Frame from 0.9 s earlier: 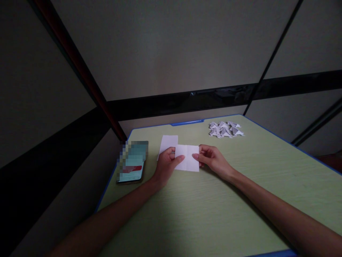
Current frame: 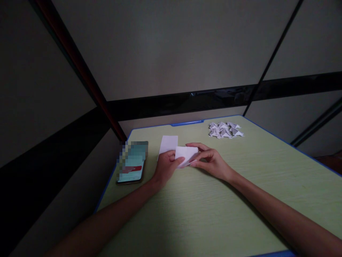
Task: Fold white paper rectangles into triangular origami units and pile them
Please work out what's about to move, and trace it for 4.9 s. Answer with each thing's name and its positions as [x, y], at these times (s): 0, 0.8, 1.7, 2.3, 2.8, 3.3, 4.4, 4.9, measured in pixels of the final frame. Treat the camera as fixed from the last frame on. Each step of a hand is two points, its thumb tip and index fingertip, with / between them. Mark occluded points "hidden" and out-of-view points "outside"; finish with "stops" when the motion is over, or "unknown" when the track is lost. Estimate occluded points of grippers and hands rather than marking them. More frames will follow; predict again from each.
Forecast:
white creased origami paper: [186, 155] [192, 159] stops
left hand: [187, 159]/[187, 156] [185, 162]/[183, 160] [186, 161]/[186, 162] [186, 158]/[183, 153] [185, 155]/[187, 157] [183, 154]/[187, 157] stops
right hand: [191, 165]/[190, 165] [194, 159]/[200, 163] [193, 160]/[196, 163] [193, 157]/[200, 161] [194, 156]/[199, 160] stops

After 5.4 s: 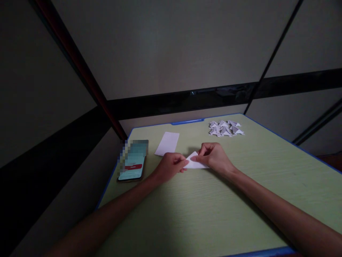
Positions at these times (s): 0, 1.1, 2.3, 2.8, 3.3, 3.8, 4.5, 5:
white creased origami paper: [194, 161] [191, 161] [189, 159] [189, 162] [185, 154] [179, 149] [194, 166] [184, 156]
left hand: [189, 163]/[187, 169] [190, 161]/[186, 169] [193, 163]/[192, 167] [194, 167]/[193, 174] [189, 158]/[190, 165] [182, 151]/[185, 159] [196, 171]/[189, 179] [179, 151]/[176, 161]
right hand: [191, 160]/[202, 159] [188, 163]/[197, 156] [194, 145]/[196, 152] [191, 151]/[193, 159] [187, 154]/[190, 162] [186, 157]/[190, 164] [192, 152]/[197, 167] [188, 157]/[193, 162]

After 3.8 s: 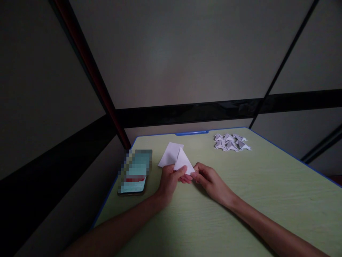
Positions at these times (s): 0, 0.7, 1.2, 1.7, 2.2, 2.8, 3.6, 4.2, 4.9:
white creased origami paper: [183, 163] [199, 183] [188, 171] [194, 179] [192, 180] [187, 171] [190, 171] [193, 185] [191, 175]
left hand: [187, 166]/[190, 174] [202, 188]/[194, 198] [184, 165]/[180, 176] [189, 170]/[186, 181] [190, 173]/[188, 180] [184, 164]/[181, 171] [195, 177]/[198, 180] [193, 176]/[190, 184] [198, 179]/[196, 178]
right hand: [191, 173]/[195, 180] [197, 168]/[203, 184] [193, 173]/[198, 178] [195, 183]/[201, 183] [192, 183]/[202, 188] [194, 174]/[199, 182] [198, 178]/[191, 177] [197, 188]/[192, 189] [194, 172]/[198, 182]

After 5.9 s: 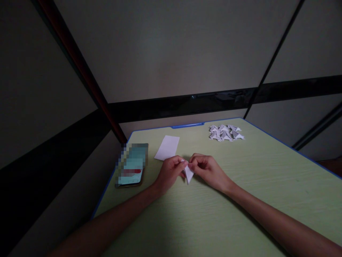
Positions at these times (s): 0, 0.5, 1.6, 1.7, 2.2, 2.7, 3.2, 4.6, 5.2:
white creased origami paper: [188, 173] [188, 174] [188, 162] [188, 162] [191, 164] [189, 165] [187, 162] [185, 172] [183, 169]
left hand: [190, 163]/[188, 167] [187, 164]/[187, 168] [183, 158]/[188, 160] [183, 158]/[188, 161] [186, 162]/[188, 170] [188, 165]/[188, 176] [186, 162]/[186, 172] [188, 159]/[185, 174] [183, 157]/[182, 171]
right hand: [189, 165]/[195, 174] [189, 167]/[195, 174] [189, 159]/[190, 161] [189, 160]/[191, 162] [191, 159]/[194, 163] [188, 162]/[192, 169] [188, 162]/[196, 170] [194, 165]/[202, 176] [191, 162]/[202, 177]

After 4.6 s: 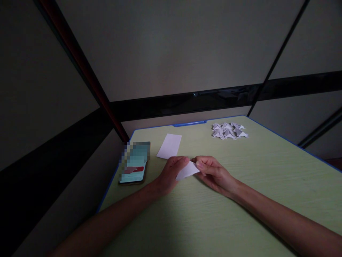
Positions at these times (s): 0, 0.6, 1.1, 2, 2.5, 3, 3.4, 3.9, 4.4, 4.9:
white creased origami paper: [188, 171] [186, 168] [190, 165] [186, 167] [190, 168] [189, 161] [187, 158] [192, 157] [193, 171] [195, 173]
left hand: [191, 157]/[188, 172] [186, 156]/[185, 169] [187, 158]/[189, 160] [188, 157]/[185, 166] [193, 160]/[191, 167] [189, 158]/[192, 163] [186, 155]/[190, 155] [193, 165]/[192, 164] [197, 170]/[201, 176] [204, 188]/[193, 185]
right hand: [197, 163]/[205, 174] [194, 160]/[205, 175] [195, 156]/[202, 169] [190, 175]/[198, 178] [188, 171]/[195, 177] [191, 163]/[200, 172] [193, 157]/[202, 170] [196, 154]/[204, 169] [193, 162]/[202, 171] [196, 178]/[201, 180]

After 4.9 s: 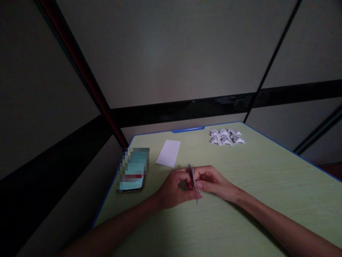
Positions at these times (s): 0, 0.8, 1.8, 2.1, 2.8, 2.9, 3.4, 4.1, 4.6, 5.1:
white creased origami paper: [193, 181] [194, 181] [193, 182] [194, 182] [195, 182] [195, 182] [190, 154] [195, 157] [191, 184] [190, 179]
left hand: [202, 196]/[191, 193] [201, 193]/[190, 194] [200, 186]/[189, 192] [199, 186]/[193, 194] [196, 184]/[197, 189] [195, 183]/[196, 188] [174, 163]/[172, 169] [176, 161]/[177, 165] [192, 173]/[193, 172] [188, 168]/[191, 168]
right hand: [195, 185]/[200, 188] [196, 186]/[199, 189] [195, 186]/[199, 188] [196, 183]/[196, 188] [195, 187]/[189, 188] [193, 183]/[190, 187] [208, 150]/[210, 156] [211, 147]/[212, 153] [196, 161]/[198, 163] [193, 167]/[193, 170]

